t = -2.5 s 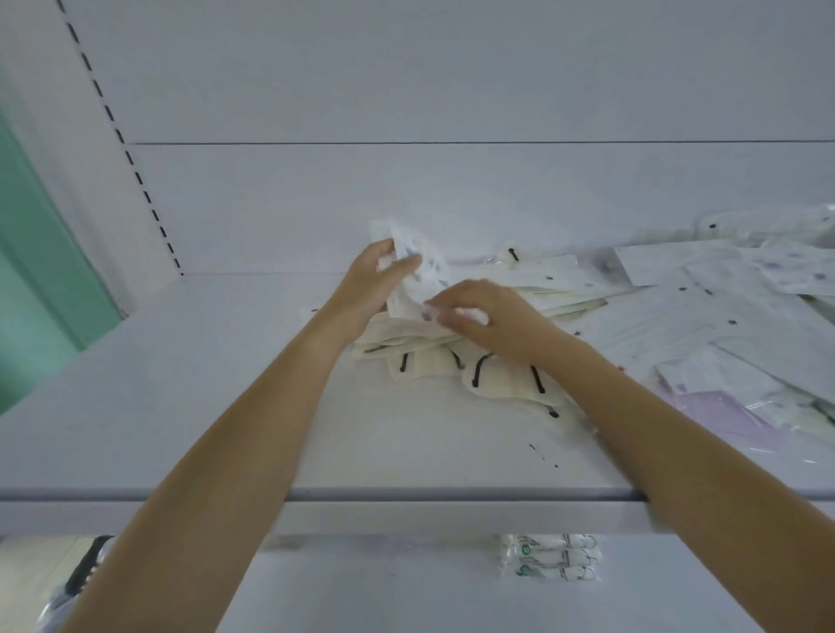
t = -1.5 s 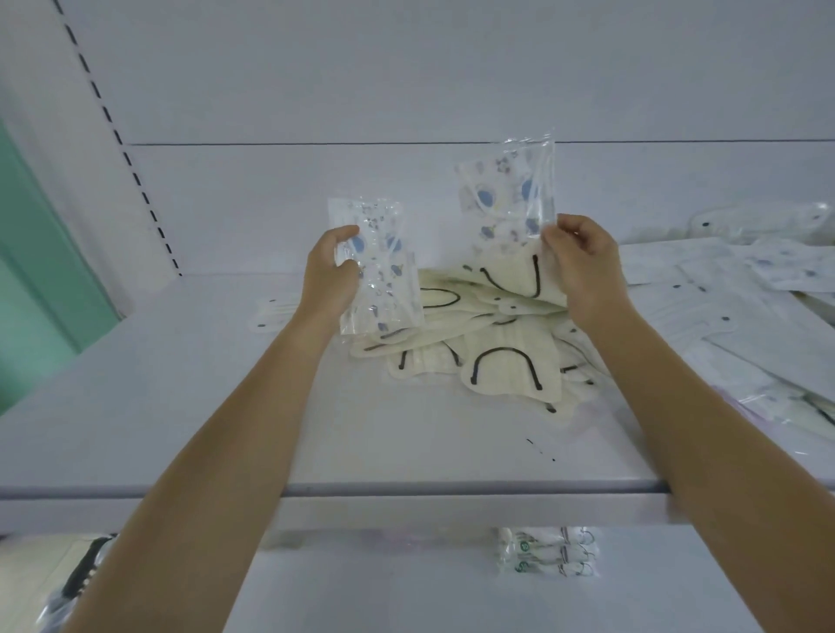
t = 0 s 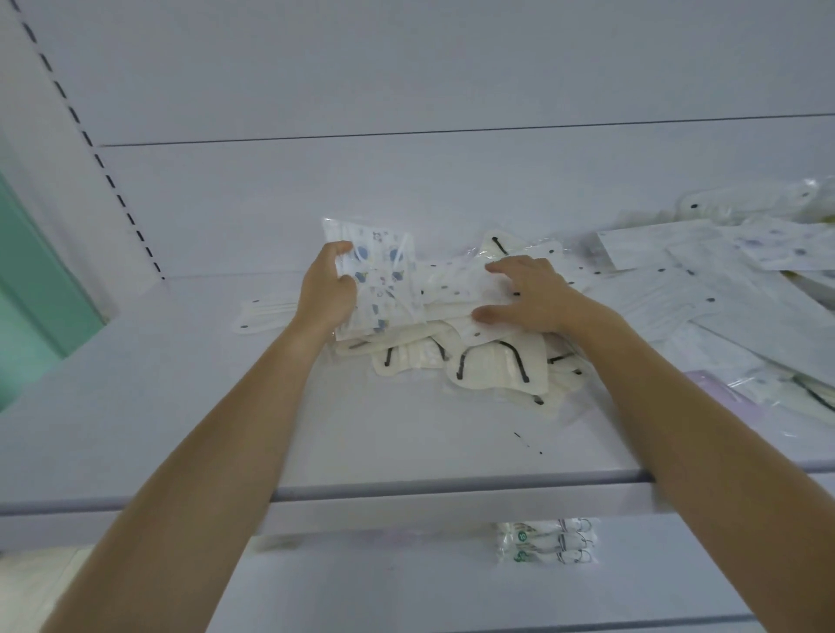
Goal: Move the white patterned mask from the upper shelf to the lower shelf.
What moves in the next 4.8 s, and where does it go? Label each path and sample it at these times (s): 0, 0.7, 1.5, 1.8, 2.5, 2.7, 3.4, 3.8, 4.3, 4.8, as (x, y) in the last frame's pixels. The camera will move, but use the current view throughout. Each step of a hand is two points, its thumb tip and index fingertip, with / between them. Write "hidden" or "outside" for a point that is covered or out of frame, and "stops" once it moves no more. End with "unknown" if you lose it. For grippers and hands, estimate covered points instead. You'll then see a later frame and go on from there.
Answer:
white masks with blue pattern: (376, 277) (338, 254) (354, 245) (360, 248) (355, 236) (343, 221) (409, 327) outside (366, 545) (352, 454)
white masks with black ear loops: hidden (381, 355) (361, 400) stops
left hand: (338, 282)/(347, 241) (302, 269)/(304, 219) (317, 262)/(325, 212) (323, 263)/(332, 216) (320, 252)/(326, 204) (309, 240)/(311, 192) (369, 368)/(385, 312) outside (343, 623)/(327, 569) (323, 484)/(321, 468)
right hand: (472, 309)/(483, 262) (445, 306)/(440, 299) (457, 296)/(460, 273) (486, 312)/(517, 266) (566, 246)/(579, 238) (555, 221)/(603, 192) (448, 334)/(477, 257) outside/(403, 627) (398, 602)/(389, 574) (360, 486)/(364, 451)

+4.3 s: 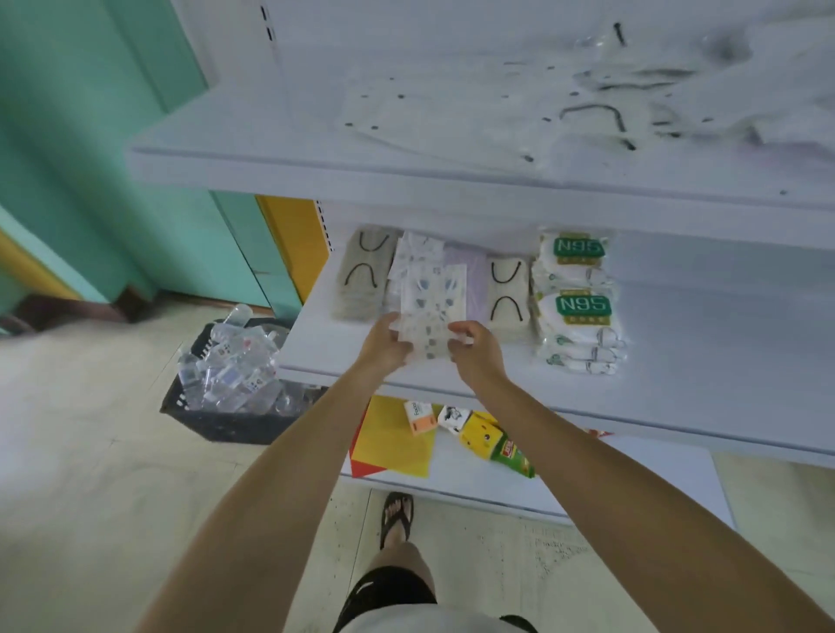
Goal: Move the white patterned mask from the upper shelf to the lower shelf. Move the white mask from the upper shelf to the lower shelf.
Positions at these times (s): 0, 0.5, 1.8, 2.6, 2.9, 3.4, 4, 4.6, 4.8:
white masks with blue pattern: (432, 308) (419, 264) (412, 269) stops
white masks with black ear loops: (444, 120) (444, 120) (478, 111) outside outside (357, 21) (416, 32) (294, 14) (327, 20)
left hand: (411, 347)/(400, 317) (394, 279)/(393, 270) (438, 163)/(433, 129) (332, 27)/outside (332, 35)/outside (337, 50)/outside (414, 20)/(398, 15) (296, 55)/(276, 14) (320, 51)/(311, 9)
right hand: (456, 340)/(450, 325) (425, 285)/(431, 262) (533, 57)/(513, 61) (493, 72)/(508, 94) outside/(533, 3) (451, 120)/(462, 79) (457, 10)/(435, 45) (453, 74)/(482, 90) outside/(505, 8)

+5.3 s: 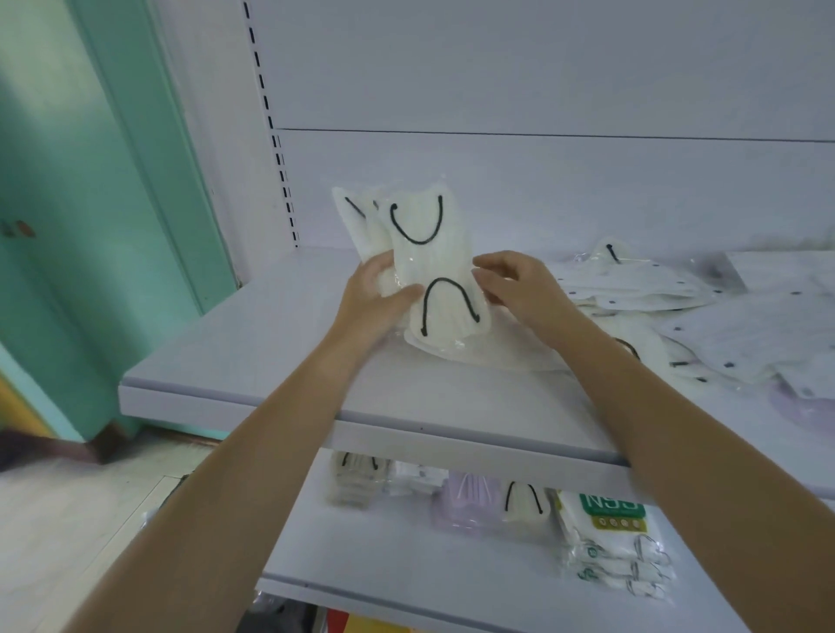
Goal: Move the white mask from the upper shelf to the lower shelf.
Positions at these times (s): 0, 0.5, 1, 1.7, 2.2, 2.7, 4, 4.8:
white masks with black ear loops: (428, 268) (329, 255) (427, 252) (356, 255) (410, 257) (388, 261) (451, 214) (339, 408)
left hand: (421, 286)/(408, 256) (327, 285)/(311, 246) (402, 251)/(399, 240) (343, 286)/(336, 247) (408, 281)/(403, 254) (378, 282)/(372, 248) (426, 287)/(361, 188) (329, 519)/(318, 420)
right hand: (472, 270)/(469, 268) (464, 326)/(462, 324) (498, 263)/(489, 270) (528, 252)/(520, 266) (483, 274)/(478, 284) (492, 298)/(491, 307) (496, 264)/(533, 192) (365, 457)/(393, 359)

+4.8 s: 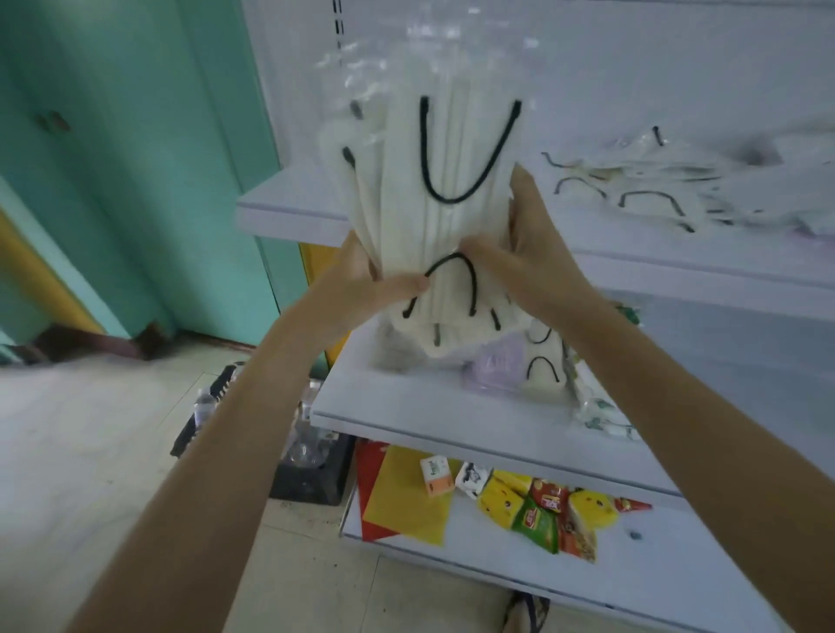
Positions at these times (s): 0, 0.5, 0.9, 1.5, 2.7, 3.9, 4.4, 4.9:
white masks with black ear loops: (441, 202) (450, 401) (536, 357) (551, 336) (551, 337) (558, 336) (585, 340) (585, 340)
left hand: (432, 286)/(416, 222) (441, 392)/(442, 391) (531, 376)/(505, 352) (496, 384)/(503, 351) (493, 379)/(503, 355) (524, 384)/(533, 361) (527, 385)/(526, 354) (536, 248)/(558, 231)
right hand: (463, 238)/(485, 166) (471, 392)/(489, 367) (540, 402)/(539, 387) (552, 358)/(556, 340) (532, 374)/(534, 355) (548, 372)/(554, 347) (568, 395)/(556, 358) (537, 332)/(515, 304)

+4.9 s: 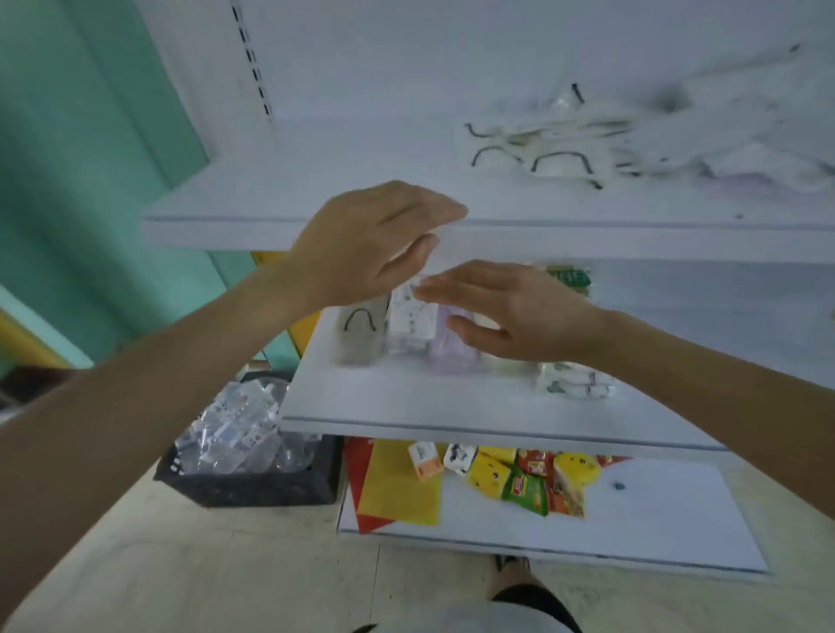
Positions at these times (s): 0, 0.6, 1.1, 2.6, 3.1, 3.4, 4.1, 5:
white masks with black ear loops: (558, 154) (558, 154) (553, 143) (449, 69) (549, 73) (527, 88) (522, 89) (538, 87)
left hand: (428, 231)/(451, 210) (495, 149)/(485, 169) (529, 139)/(525, 117) (441, 107)/(390, 73) (504, 49)/(508, 50) (508, 93)/(496, 68) (502, 80)/(496, 60) (505, 60)/(514, 77)
right hand: (447, 312)/(424, 288) (545, 185)/(542, 176) (592, 144)/(585, 115) (556, 145)/(588, 155) (601, 57)/(614, 52) (591, 120)/(596, 96) (640, 17)/outside (572, 113)/(556, 102)

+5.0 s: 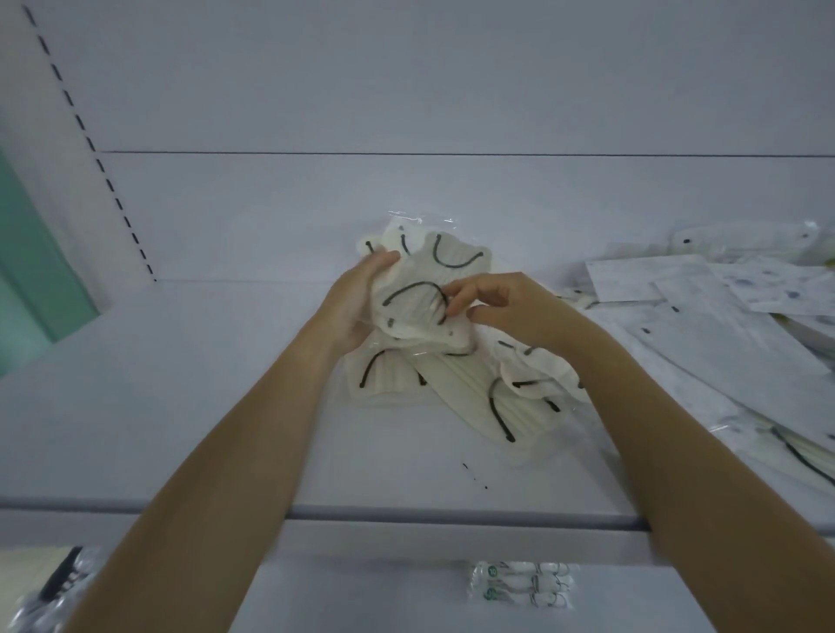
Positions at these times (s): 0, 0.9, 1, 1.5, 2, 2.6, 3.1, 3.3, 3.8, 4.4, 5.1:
white masks with black ear loops: (425, 287) (387, 259) (387, 254) (445, 265) (379, 259) (414, 267) (365, 255) (438, 270) (374, 253) (452, 269) (371, 253)
left hand: (393, 252)/(409, 261) (357, 276)/(377, 242) (364, 269)/(377, 237) (440, 274)/(418, 259) (376, 263)/(373, 228) (402, 268)/(382, 236) (362, 251)/(358, 230) (440, 268)/(431, 247) (367, 269)/(347, 209) (487, 298)/(455, 246) (335, 259)/(333, 220)
right hand: (466, 315)/(442, 311) (496, 269)/(502, 271) (527, 224)/(536, 231) (505, 221)/(509, 241) (488, 288)/(491, 284) (472, 266)/(487, 253) (494, 262)/(513, 254) (465, 264)/(481, 261) (482, 324)/(497, 298) (489, 218)/(500, 241) (487, 307)/(484, 300)

